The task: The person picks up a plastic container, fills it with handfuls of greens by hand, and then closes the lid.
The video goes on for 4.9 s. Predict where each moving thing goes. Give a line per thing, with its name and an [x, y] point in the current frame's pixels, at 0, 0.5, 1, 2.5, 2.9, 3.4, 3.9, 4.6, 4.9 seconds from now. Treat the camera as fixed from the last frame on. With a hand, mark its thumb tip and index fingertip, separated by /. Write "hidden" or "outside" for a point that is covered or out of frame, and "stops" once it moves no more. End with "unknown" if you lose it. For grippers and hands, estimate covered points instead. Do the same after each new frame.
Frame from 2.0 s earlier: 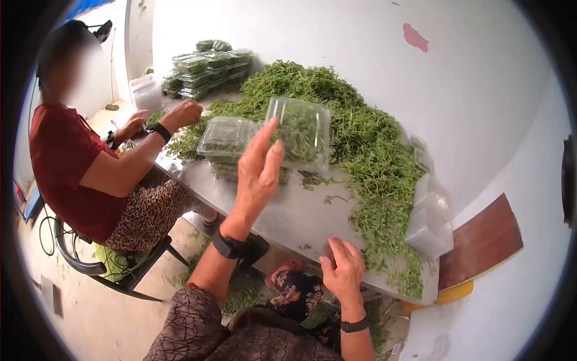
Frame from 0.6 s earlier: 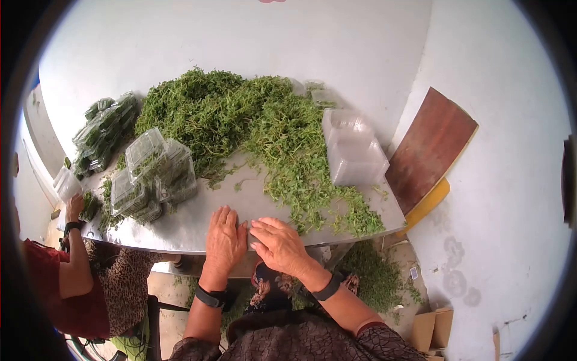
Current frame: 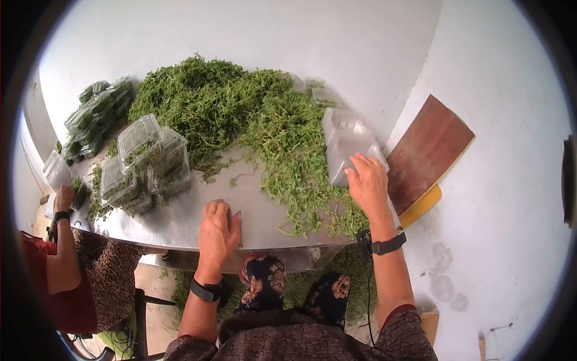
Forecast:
clear hinged plastic container: [352, 144] [351, 144] [348, 141] [259, 185] stops
right hand: [349, 172]/[353, 158] [352, 159]/[353, 155] [360, 152]/[354, 143] [282, 228]/[280, 222] [284, 224]/[280, 216] [284, 222]/[282, 215] [289, 225]/[283, 216] [290, 230]/[283, 219] [289, 230]/[284, 219]

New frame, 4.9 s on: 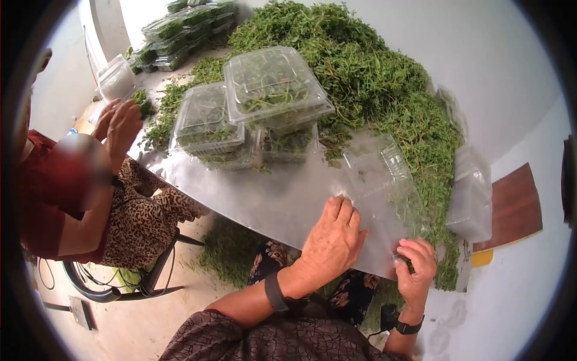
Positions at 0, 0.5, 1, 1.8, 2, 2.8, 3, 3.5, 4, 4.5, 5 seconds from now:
clear hinged plastic container: [383, 190] [386, 197] [388, 202] [386, 197] [388, 195] [390, 196] [389, 196] [390, 196] [393, 194] stops
left hand: [361, 233]/[353, 211] [361, 231]/[354, 214] [361, 229]/[354, 216] [362, 228]/[353, 214] [362, 231]/[354, 216] [358, 230]/[353, 213] [351, 230]/[349, 214] [327, 210]/[319, 188] stops

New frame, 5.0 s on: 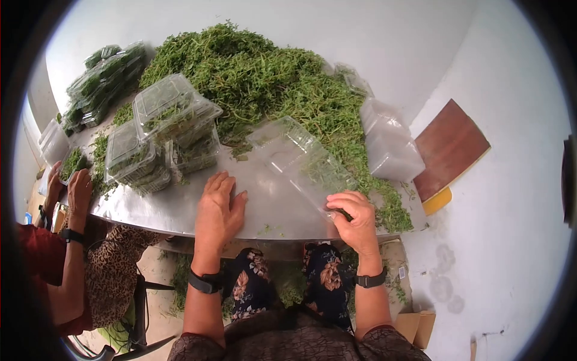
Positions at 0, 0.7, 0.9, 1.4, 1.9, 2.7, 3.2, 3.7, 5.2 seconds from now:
clear hinged plastic container: [302, 162] [301, 164] [302, 163] [304, 161] [282, 170] [261, 191] stops
left hand: [240, 196]/[232, 181] [239, 193]/[231, 181] [239, 194]/[231, 181] [242, 197]/[235, 182] [243, 194]/[235, 159] [245, 216]/[262, 199] [242, 216]/[259, 197] [240, 214]/[255, 194] [241, 212]/[250, 195]
right hand: [335, 212]/[332, 205] [335, 212]/[331, 205] [336, 213]/[331, 205] [335, 213]/[331, 206] [338, 213]/[331, 210] [328, 213]/[324, 203] [352, 201]/[354, 189] [374, 214]/[380, 201] [385, 193]/[388, 186]

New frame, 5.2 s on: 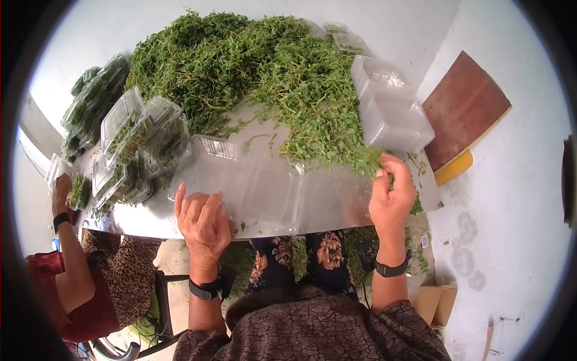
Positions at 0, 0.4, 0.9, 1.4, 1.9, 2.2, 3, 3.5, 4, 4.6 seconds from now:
long curved leafy sprig: [370, 161] [318, 158] [256, 211] stops
small leafy sprig: hidden hidden hidden [384, 162] [377, 160] [376, 160] [265, 204] [265, 204] hidden hidden
small leafy sprig: hidden hidden hidden hidden hidden hidden hidden [352, 168] [269, 203] [269, 203]
left hand: [215, 212]/[219, 195] [215, 207]/[219, 194] [216, 214]/[218, 196] [214, 218]/[217, 196] [216, 220]/[215, 195] [215, 214]/[216, 196] [215, 216]/[215, 196] [212, 215]/[214, 196] [213, 214]/[215, 195] [233, 229]/[234, 194]
right hand: [380, 174]/[383, 166] [327, 175]/[331, 165] [370, 172]/[378, 160] [384, 167]/[384, 159] [374, 165]/[376, 160] [372, 168]/[375, 164] [299, 188]/[302, 168] [350, 172]/[357, 163] [310, 196]/[309, 171] [309, 217]/[315, 193]

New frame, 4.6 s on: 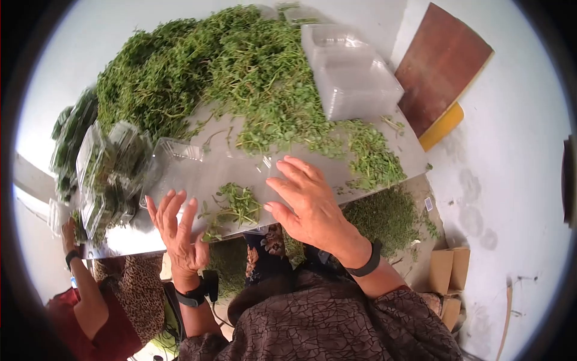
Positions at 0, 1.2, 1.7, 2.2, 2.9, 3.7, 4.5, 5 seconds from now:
clear hinged plastic container: [207, 185] [196, 177] stops
thin-stemmed green sprig: hidden hidden hidden hidden [358, 132] [362, 132] [247, 182] hidden
left hand: [201, 232]/[193, 198] [201, 187]/[203, 158] [334, 183]/[352, 161] [355, 172]/[369, 163] [353, 149]/[359, 134] [333, 158]/[336, 148] [190, 218]/[183, 208] [153, 215]/[123, 209]
right hand: [272, 207]/[273, 180] [270, 203]/[273, 180] [269, 194]/[271, 169] [269, 203]/[270, 175] [266, 204]/[267, 172] [271, 203]/[267, 175] [273, 198]/[269, 177] [261, 196]/[267, 171]

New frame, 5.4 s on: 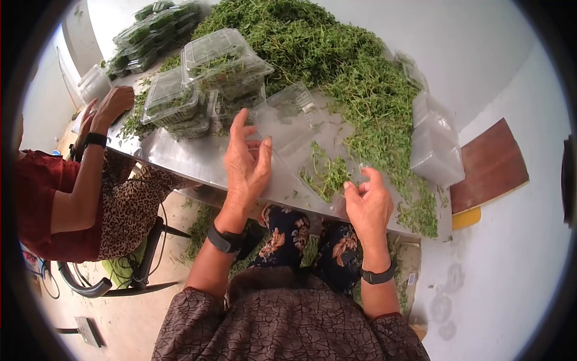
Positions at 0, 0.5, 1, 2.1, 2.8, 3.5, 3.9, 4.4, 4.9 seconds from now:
clear hinged plastic container: [305, 146] [305, 146] [318, 150] [308, 125] [315, 128] [303, 115] [280, 130] [285, 144] [277, 157]
left hand: [266, 140]/[243, 110] [271, 145]/[266, 119] [277, 147]/[275, 130] [284, 153]/[284, 132] [289, 155]/[283, 125] [328, 188]/[306, 148] [291, 159]/[255, 130] [274, 163]/[262, 142] [236, 175]/[269, 191]
right hand: [346, 186]/[363, 171] [355, 191]/[360, 174] [358, 201]/[359, 187] [343, 96]/[337, 92] [369, 129]/[373, 129] [274, 150]/[281, 145] [347, 122]/[358, 110] [345, 162]/[353, 150] [340, 170]/[345, 160]

